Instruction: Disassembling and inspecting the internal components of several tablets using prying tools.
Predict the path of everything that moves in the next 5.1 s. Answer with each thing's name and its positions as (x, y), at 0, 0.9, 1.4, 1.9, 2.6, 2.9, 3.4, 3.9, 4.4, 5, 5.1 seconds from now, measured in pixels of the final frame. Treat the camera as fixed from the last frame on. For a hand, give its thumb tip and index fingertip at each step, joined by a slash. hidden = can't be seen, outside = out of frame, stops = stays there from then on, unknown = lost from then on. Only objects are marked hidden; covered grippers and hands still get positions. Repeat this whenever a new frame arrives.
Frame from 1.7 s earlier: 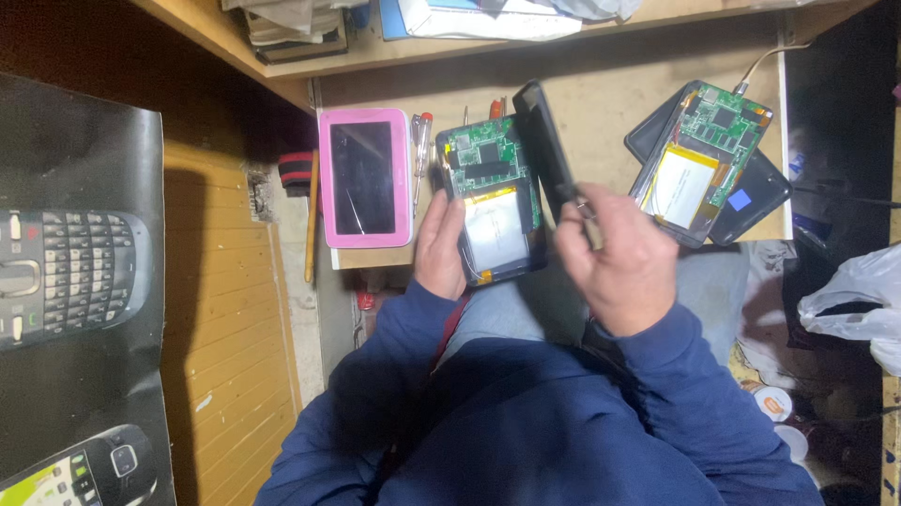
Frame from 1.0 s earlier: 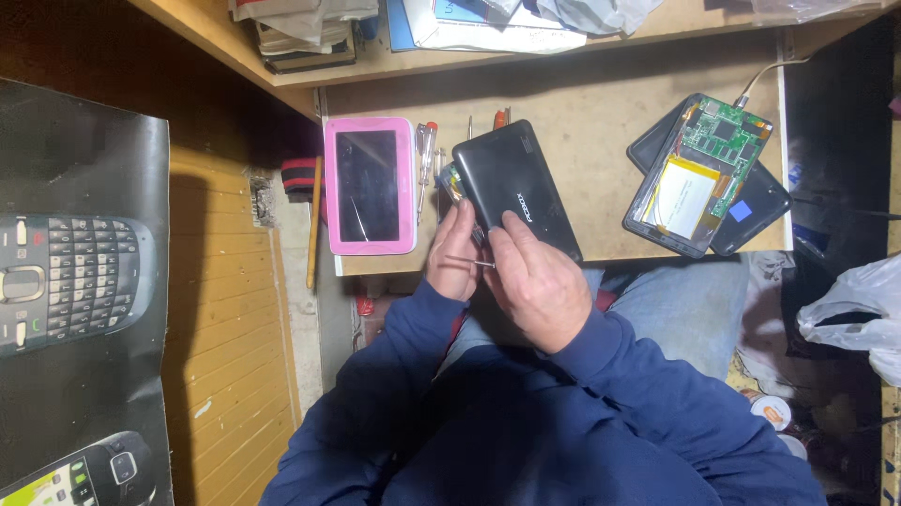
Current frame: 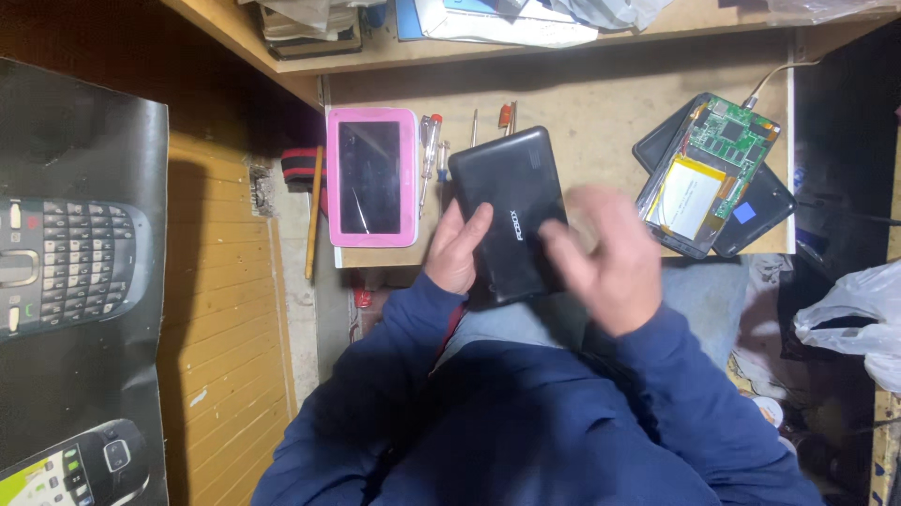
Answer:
black tablet body with screen and circuit board: hidden hidden hidden hidden hidden (533, 171) (512, 208) (536, 243) (548, 247) (537, 224) (528, 225)
black tablet back cover: (511, 215) (529, 216) (547, 191) (551, 181) (545, 163) (528, 173) hidden hidden hidden hidden hidden
thin metal prying tool: (510, 242) (587, 177) (611, 154) (614, 147) hidden hidden hidden hidden hidden (570, 244) (567, 249)
left hand: (483, 203)/(492, 178) (465, 169)/(495, 169) (509, 209)/(515, 213) (532, 192)/(537, 189) (515, 185)/(524, 161) (572, 221)/(496, 136) (509, 213)/(514, 184) (532, 215)/(541, 204) (526, 214)/(548, 206) (456, 169)/(559, 163) (461, 178)/(553, 167)
right hand: (543, 227)/(568, 199) (553, 187)/(545, 211) (577, 155)/(564, 181) (563, 148)/(557, 168) (553, 209)/(558, 230) (544, 244)/(542, 241) (550, 235)/(576, 209) (580, 209)/(569, 190) (591, 192)/(570, 194) (553, 250)/(577, 234) (529, 265)/(574, 222)

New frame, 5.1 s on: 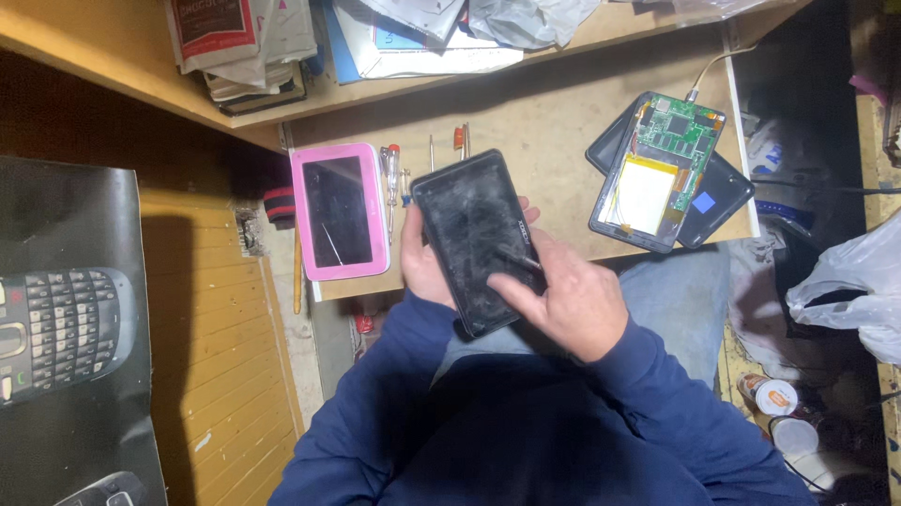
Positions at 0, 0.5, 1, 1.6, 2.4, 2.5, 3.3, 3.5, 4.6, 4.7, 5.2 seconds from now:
black tablet body with screen and circuit board: (481, 243) (478, 236) (475, 234) (481, 233) (538, 187) (536, 185) (533, 182) (535, 178) (562, 164) (558, 168) (580, 194)
black tablet back cover: hidden hidden hidden (464, 254) (460, 236) (459, 234) (452, 229) (452, 229) (462, 219) (465, 213) (472, 205)
left hand: (411, 206)/(495, 186) (422, 220)/(482, 184) (429, 220)/(469, 182) (419, 217)/(462, 179) (392, 218)/(454, 187) (393, 212)/(457, 186) (385, 203)/(442, 172) (386, 208)/(447, 181) (417, 200)/(423, 191) (447, 192)/(443, 169) (454, 198)/(445, 167)
right hand: (488, 281)/(529, 234) (467, 333)/(520, 227) (468, 331)/(521, 225) (488, 323)/(521, 225) (632, 246)/(558, 247) (630, 246)/(559, 248) (623, 235)/(552, 243) (627, 232)/(553, 241) (645, 205)/(546, 201) (640, 207)/(542, 204) (667, 218)/(570, 248)

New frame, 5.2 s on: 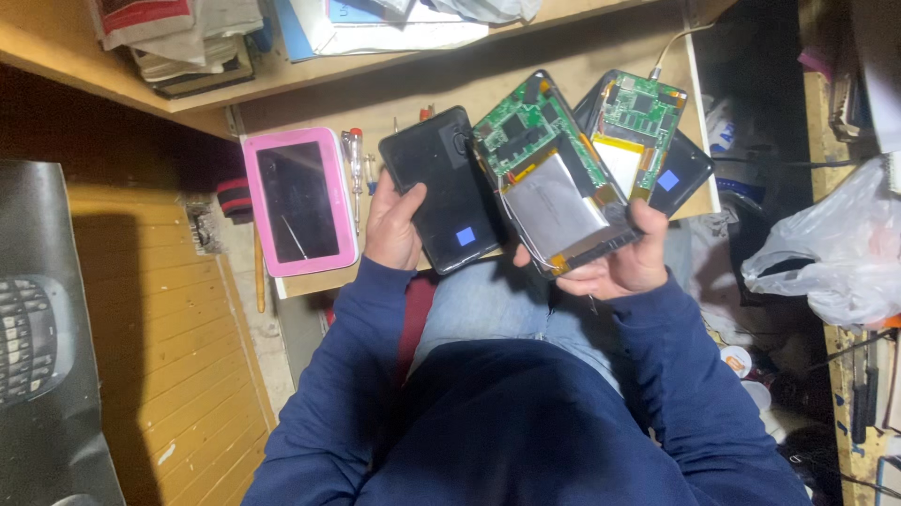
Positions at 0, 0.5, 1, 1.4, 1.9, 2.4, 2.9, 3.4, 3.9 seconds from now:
black tablet body with screen and circuit board: (550, 174) (564, 191) (542, 210) (510, 245) (483, 264) (485, 252) (483, 266) (478, 247) (475, 244)
black tablet back cover: (441, 190) (459, 184) (471, 175) stops
thin metal prying tool: hidden hidden hidden hidden hidden (542, 190) (525, 181) (543, 158) (542, 171)
left hand: (421, 183)/(411, 151) (452, 195)/(428, 151) (525, 293)/(552, 212) (491, 261)/(501, 230) (488, 278)/(500, 264) (477, 267)/(469, 200) (469, 275)/(486, 207) (437, 228)/(508, 222) (426, 216)/(513, 220)
right hand: (636, 195)/(542, 230) (654, 206)/(567, 238) (631, 219)/(552, 254) (643, 238)/(526, 254) (544, 256)/(517, 252) (505, 222)/(489, 204) (490, 224)/(489, 197) (510, 186)/(499, 173) (509, 202)/(497, 186)

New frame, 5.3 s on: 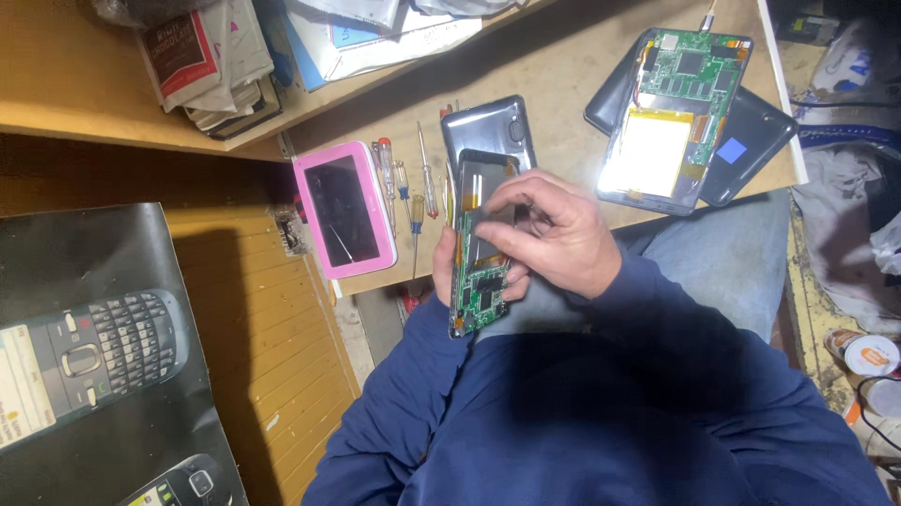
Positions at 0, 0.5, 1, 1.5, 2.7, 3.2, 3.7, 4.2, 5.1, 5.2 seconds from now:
black tablet body with screen and circuit board: (483, 242) (493, 239) (507, 207) (495, 184) (489, 175) (494, 159) (486, 156) (480, 158) (486, 156) (487, 153)
thin metal prying tool: hidden (550, 174) (572, 128) (562, 95) (544, 134) (525, 161) (523, 151) (510, 148) (538, 145) (541, 146)
left hand: (453, 234)/(508, 218) (474, 231)/(509, 206) (477, 203)/(473, 178) (461, 172)/(455, 145) (456, 172)/(442, 141) (553, 222)/(482, 126) (526, 219)/(484, 133) (521, 219)/(486, 133) (515, 211)/(499, 145) (515, 210)/(499, 146)
right hand: (500, 216)/(489, 203) (505, 205)/(498, 180) (519, 170)/(521, 140) (533, 136)/(526, 113) (520, 164)/(525, 162) (519, 164)/(508, 160) (528, 153)/(512, 152) (512, 169)/(521, 181) (521, 163)/(509, 149) (530, 158)/(514, 141)

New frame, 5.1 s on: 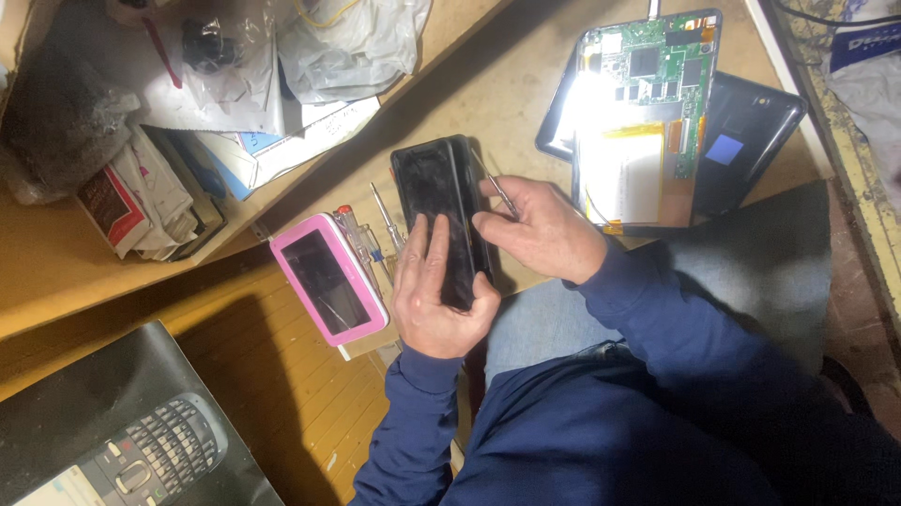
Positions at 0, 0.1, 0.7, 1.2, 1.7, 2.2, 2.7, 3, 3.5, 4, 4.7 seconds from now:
black tablet body with screen and circuit board: (438, 221) (437, 219) (437, 222) (436, 222) (436, 227) (439, 228) (439, 229) (433, 229) (432, 228) (431, 235) (455, 281)
black tablet back cover: (459, 209) (459, 209) (459, 209) (459, 209) (459, 209) (459, 209) (459, 209) (459, 209) (444, 224) (430, 238) (443, 288)
thin metal prying tool: (496, 187) (498, 190) (485, 151) (478, 142) (471, 151) (474, 148) (477, 148) (475, 156) (482, 162) (481, 170) hidden
left hand: (479, 277)/(442, 216) (479, 276)/(442, 218) (481, 278)/(444, 220) (476, 282)/(441, 221) (475, 285)/(442, 226) (480, 285)/(446, 226) (477, 285)/(445, 225) (474, 281)/(443, 224) (473, 271)/(437, 220) (401, 244)/(356, 210) (393, 263)/(403, 229)
right hand: (480, 213)/(467, 196) (488, 208)/(469, 190) (468, 178)/(478, 194) (464, 173)/(488, 191) (450, 181)/(486, 200) (463, 178)/(486, 198) (453, 187)/(486, 198) (447, 194)/(477, 204) (462, 196)/(473, 213) (459, 193)/(466, 213) (495, 229)/(479, 244)

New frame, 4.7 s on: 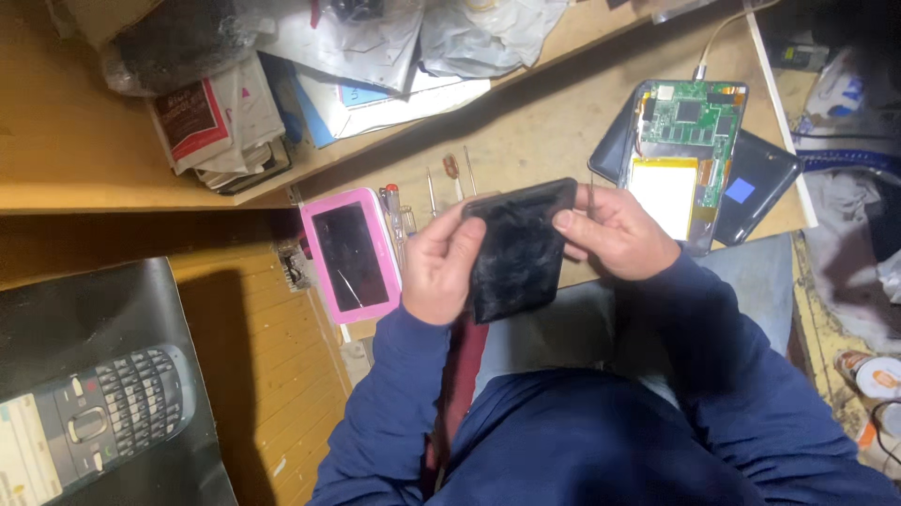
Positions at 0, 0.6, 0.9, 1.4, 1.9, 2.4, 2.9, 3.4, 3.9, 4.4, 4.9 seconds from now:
black tablet body with screen and circuit board: (517, 252) (515, 258) (519, 262) (512, 239) (477, 215) (473, 259) (459, 259) (407, 266) (361, 265) stops
black tablet back cover: (518, 247) (516, 253) (518, 255) hidden hidden hidden hidden (411, 265) hidden hidden hidden
pink tablet with cracked screen: (351, 256) (351, 256) (351, 256) (351, 256) (351, 256) (351, 256) (352, 255) (314, 289) (291, 316) (358, 305) (560, 251)
thin metal prying tool: hidden hidden hidden (575, 212) hidden hidden hidden hidden (443, 352) hidden hidden
left hand: (478, 217)/(489, 191) (480, 223)/(491, 203) (473, 229)/(486, 213) (471, 244)/(482, 240) (468, 257)/(485, 264) (483, 322)/(489, 339) (364, 285)/(338, 279) (295, 314)/(292, 314) (258, 356)/(257, 355) (302, 345)/(309, 339) (482, 261)/(501, 252)
right hand: (554, 216)/(534, 229) (555, 230)/(542, 232) (561, 216)/(543, 222) (561, 235)/(574, 264) (524, 277)/(550, 303) (517, 307)/(537, 339) (499, 301)/(520, 335) (444, 305)/(466, 338) (380, 301)/(395, 319) (427, 306)/(438, 336) (620, 286)/(601, 268)

